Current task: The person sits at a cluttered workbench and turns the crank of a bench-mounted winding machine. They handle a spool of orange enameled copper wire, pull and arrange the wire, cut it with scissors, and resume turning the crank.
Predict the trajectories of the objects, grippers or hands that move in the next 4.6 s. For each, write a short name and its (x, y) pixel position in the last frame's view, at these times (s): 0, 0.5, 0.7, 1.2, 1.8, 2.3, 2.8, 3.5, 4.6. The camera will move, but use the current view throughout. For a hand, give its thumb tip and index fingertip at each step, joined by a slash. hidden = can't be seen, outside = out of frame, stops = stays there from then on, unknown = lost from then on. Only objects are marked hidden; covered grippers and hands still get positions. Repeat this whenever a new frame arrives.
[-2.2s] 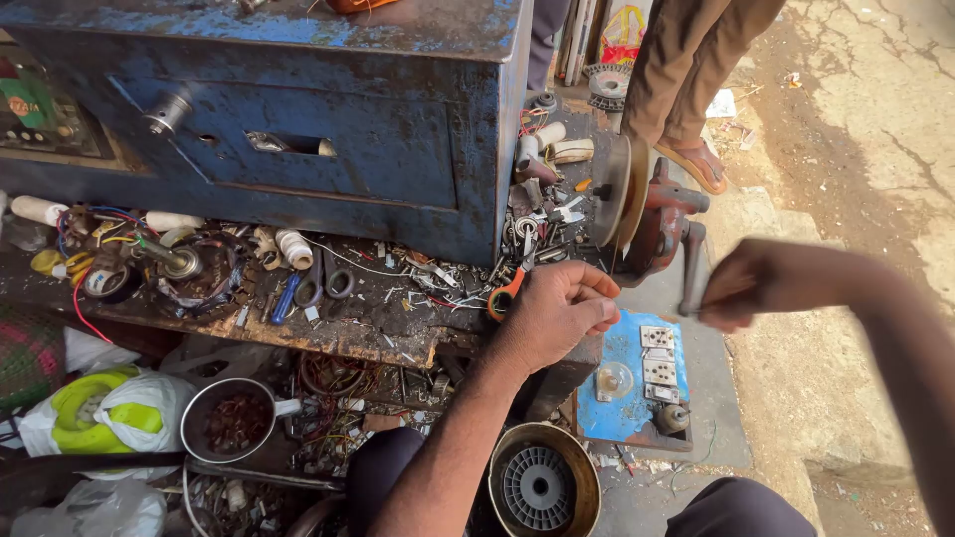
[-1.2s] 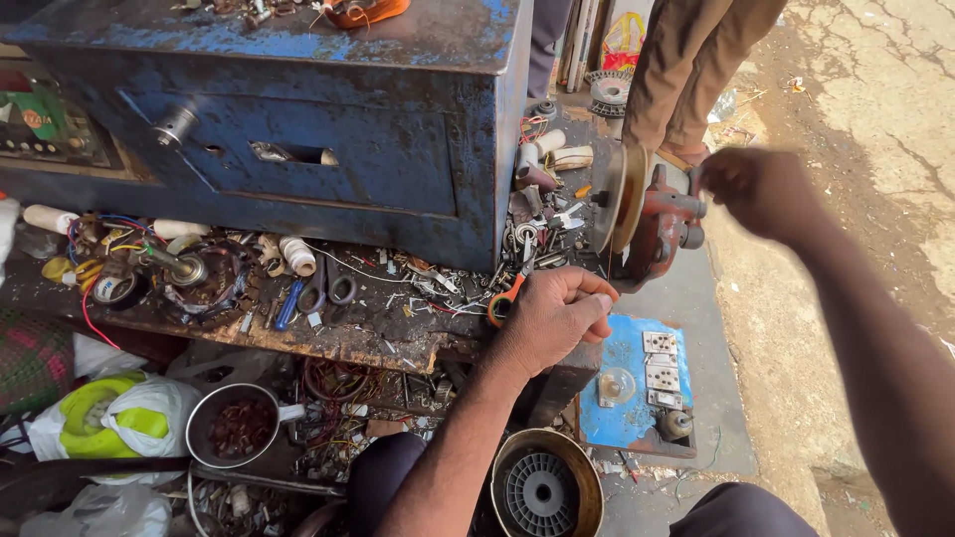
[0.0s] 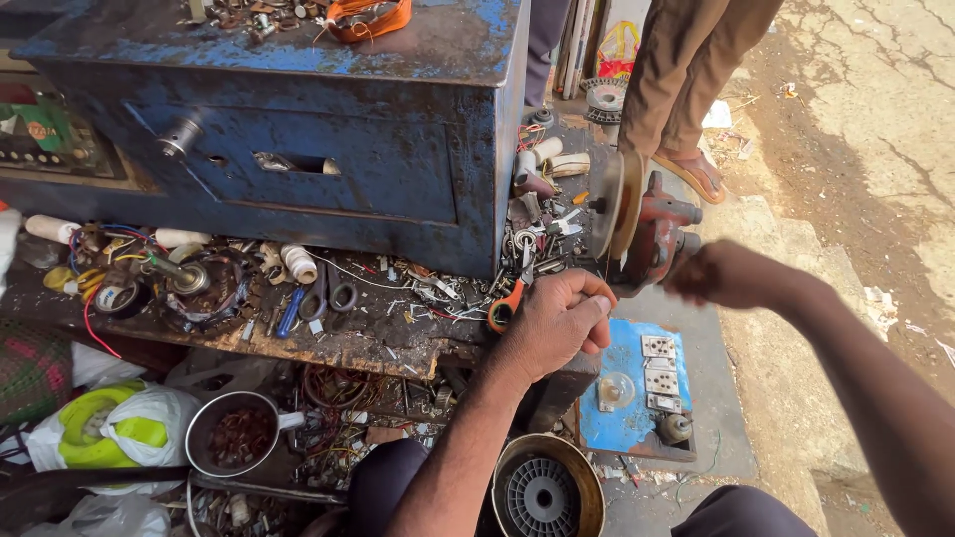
winding machine crank handle: (680, 265) (686, 276) (694, 224) (697, 228) (689, 214) (693, 235) (692, 241) (700, 201) (698, 202)
right hand: (671, 300)/(671, 307) (694, 319)/(695, 331) (714, 212)/(696, 194) (702, 226)/(695, 221) (715, 210)/(696, 192) (693, 230)/(692, 227) (687, 249)/(682, 249) (734, 170)/(725, 169) (732, 166)/(719, 172)

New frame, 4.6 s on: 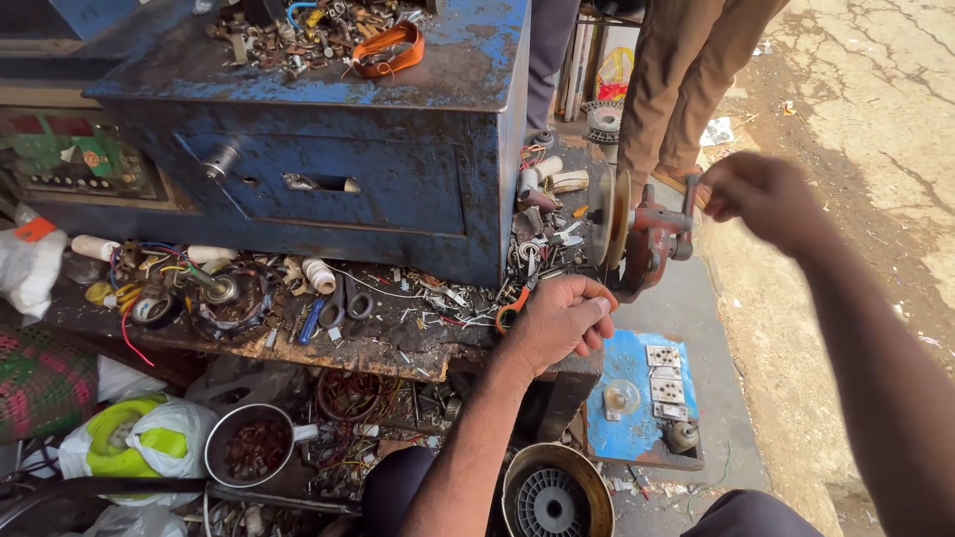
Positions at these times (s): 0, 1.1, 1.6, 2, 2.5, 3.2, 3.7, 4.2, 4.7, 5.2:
winding machine crank handle: (688, 213) (683, 223) (684, 282) stops
round beige disc with centre hole: (603, 215) (603, 215) (603, 215) (603, 206) (602, 206) (604, 194) (603, 204) stops
round tan backing disc with holes: (621, 218) (621, 218) (621, 218) (627, 204) (625, 205) (626, 195) (624, 204) stops
left hand: (602, 305)/(613, 307) (601, 299)/(612, 303) (600, 302)/(609, 306) (610, 337)/(618, 340) (665, 373)/(657, 364) (592, 190)/(592, 176) (570, 200)/(578, 186) (592, 207)/(583, 207) (596, 190)/(590, 195) (587, 191)/(598, 200)
right hand: (717, 179)/(706, 185) (700, 210)/(691, 200) (608, 250)/(595, 155) (608, 262)/(597, 155) (594, 271)/(602, 158) (605, 254)/(598, 150) (604, 266)/(609, 135) (604, 268)/(602, 158) stops

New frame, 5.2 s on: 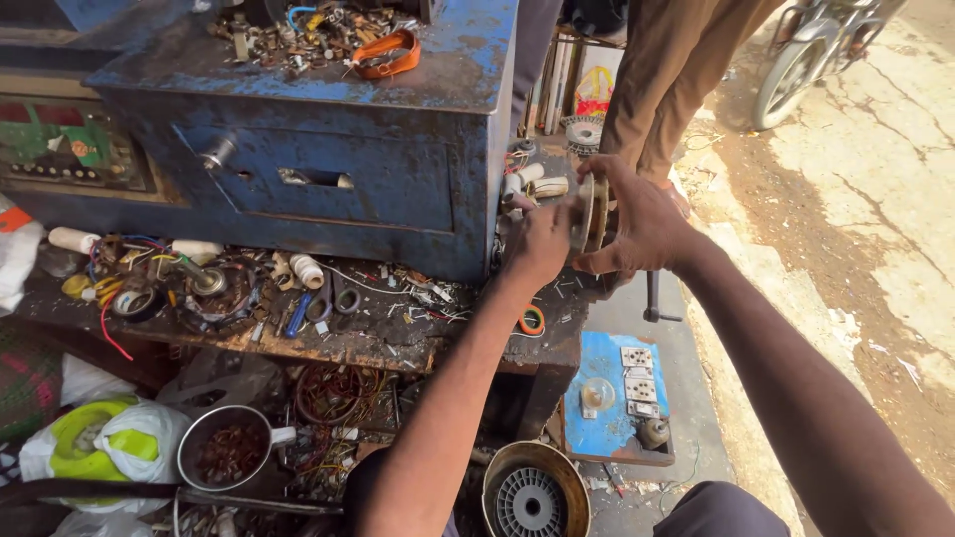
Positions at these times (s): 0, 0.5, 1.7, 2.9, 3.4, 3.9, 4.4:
round beige disc with centre hole: (583, 212) (585, 213) (576, 199) (580, 207) (577, 211) (590, 167) (632, 453)
round tan backing disc with holes: (600, 213) (602, 214) (594, 197) (599, 207) (591, 213) (649, 168) (666, 466)
left hand: (568, 201)/(578, 210) (563, 188)/(561, 207) (570, 187)/(565, 198) (559, 222)/(557, 236) (537, 278)/(535, 275) (555, 274)/(551, 258) outside/(613, 387)
right hand: (583, 265)/(586, 173) (585, 265)/(588, 169) (571, 258)/(574, 159) (578, 263)/(578, 167) (575, 263)/(576, 166) (578, 233)/(605, 105) (584, 515)/(678, 410)

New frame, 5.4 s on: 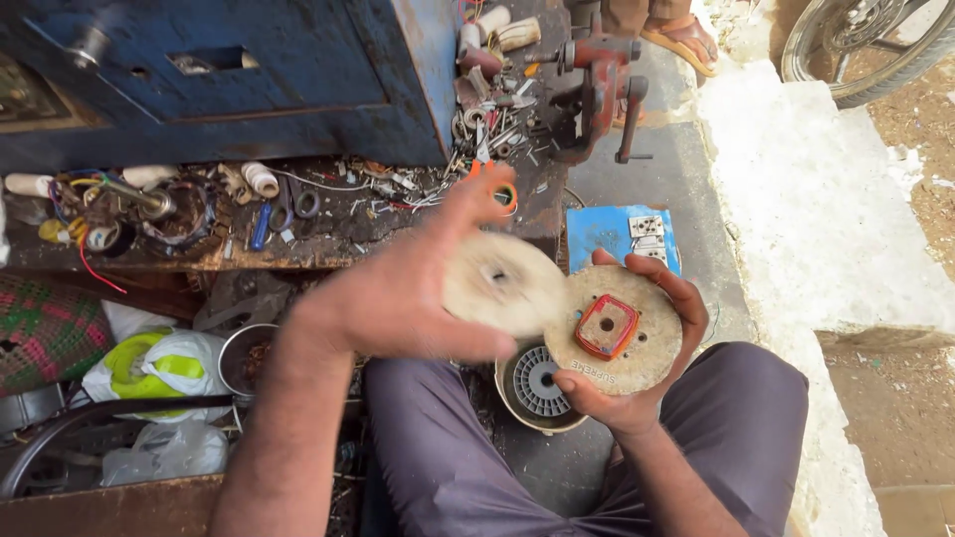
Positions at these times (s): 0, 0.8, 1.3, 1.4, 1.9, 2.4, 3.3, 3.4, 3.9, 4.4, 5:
round beige disc with centre hole: (501, 282) (493, 152) stops
round tan backing disc with holes: (613, 330) (593, 335) (579, 188) (509, 158) (502, 144) stops
copper wire coil on red former: (606, 325) (566, 330) (462, 316) (456, 336) (475, 307) (510, 303) (611, 302) (617, 276) (604, 235) (628, 223) (613, 235)
left hand: (506, 357)/(507, 176) (591, 361)/(548, 269) (432, 317)/(453, 270) (426, 330)/(444, 278) (482, 323)/(425, 282) (523, 336)/(474, 255) (585, 315)/(521, 239) (588, 294)/(538, 218) (560, 244)/(495, 177) (583, 225)/(560, 168) (567, 206)/(564, 174)
right hand: (563, 380)/(670, 279) (530, 369)/(627, 292) (502, 241)/(581, 155) (490, 198)/(523, 151) (509, 328)/(513, 298) (549, 315)/(552, 296) (651, 328)/(660, 317) (656, 305)/(667, 297) (644, 261)/(657, 259) (657, 242)/(670, 233) (646, 243)/(655, 235)

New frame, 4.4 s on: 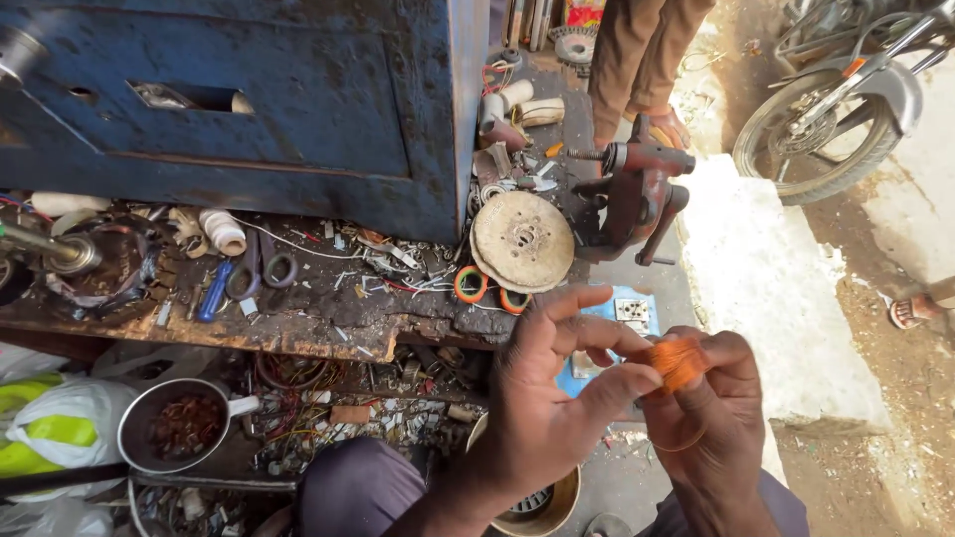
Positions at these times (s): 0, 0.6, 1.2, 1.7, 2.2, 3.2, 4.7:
copper wire coil on red former: (673, 364) (656, 377) (675, 380) (682, 375) (683, 373) (684, 379) (676, 380)
left hand: (643, 383)/(608, 299) (620, 351)/(603, 298) (654, 396)/(619, 326) (656, 396)/(593, 302) (650, 385)/(586, 293) (656, 385)/(629, 338) (637, 383)/(617, 309)
right hand: (689, 375)/(702, 366) (684, 382)/(693, 373) (714, 396)/(717, 397) (720, 392)/(730, 399) (710, 393)/(726, 397) (708, 391)/(725, 402) (682, 393)/(709, 400)

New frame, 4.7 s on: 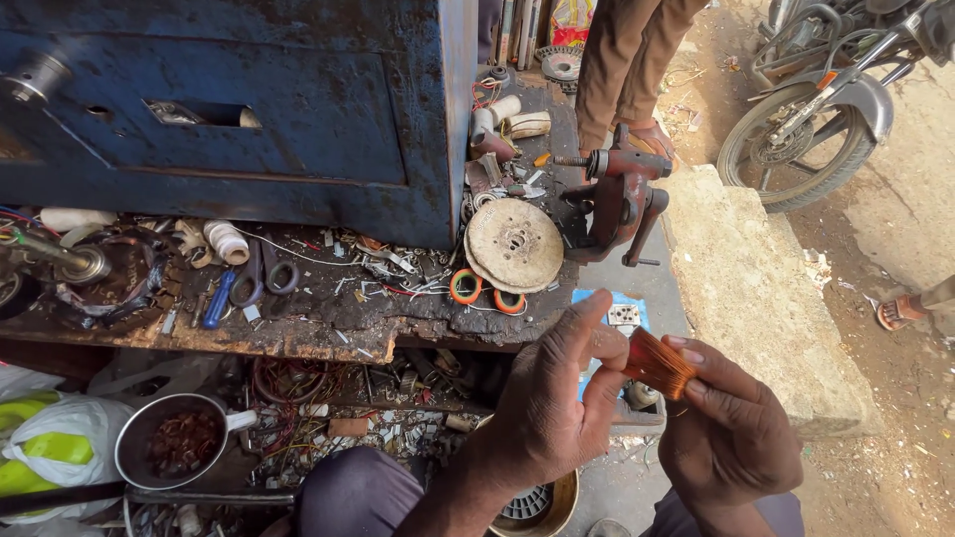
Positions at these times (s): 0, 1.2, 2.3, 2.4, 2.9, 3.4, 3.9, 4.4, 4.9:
copper wire coil on red former: (658, 364) (662, 353) (649, 371) (643, 370) (634, 358) (637, 341) (640, 335) (635, 333) (643, 339)
left hand: (622, 368)/(598, 295) (631, 358)/(565, 283) (613, 360)/(610, 299) (618, 371)/(602, 295) (602, 340)/(583, 283) (605, 341)/(599, 290) (602, 336)/(572, 253) (606, 342)/(571, 258) (605, 349)/(575, 260)
right hand: (666, 378)/(691, 384) (679, 371)/(697, 376) (674, 372)/(681, 361) (670, 371)/(675, 355) (658, 363)/(667, 352) (662, 350)/(676, 342) (663, 340)/(671, 336) (659, 339)/(668, 330) (668, 346)/(676, 338)

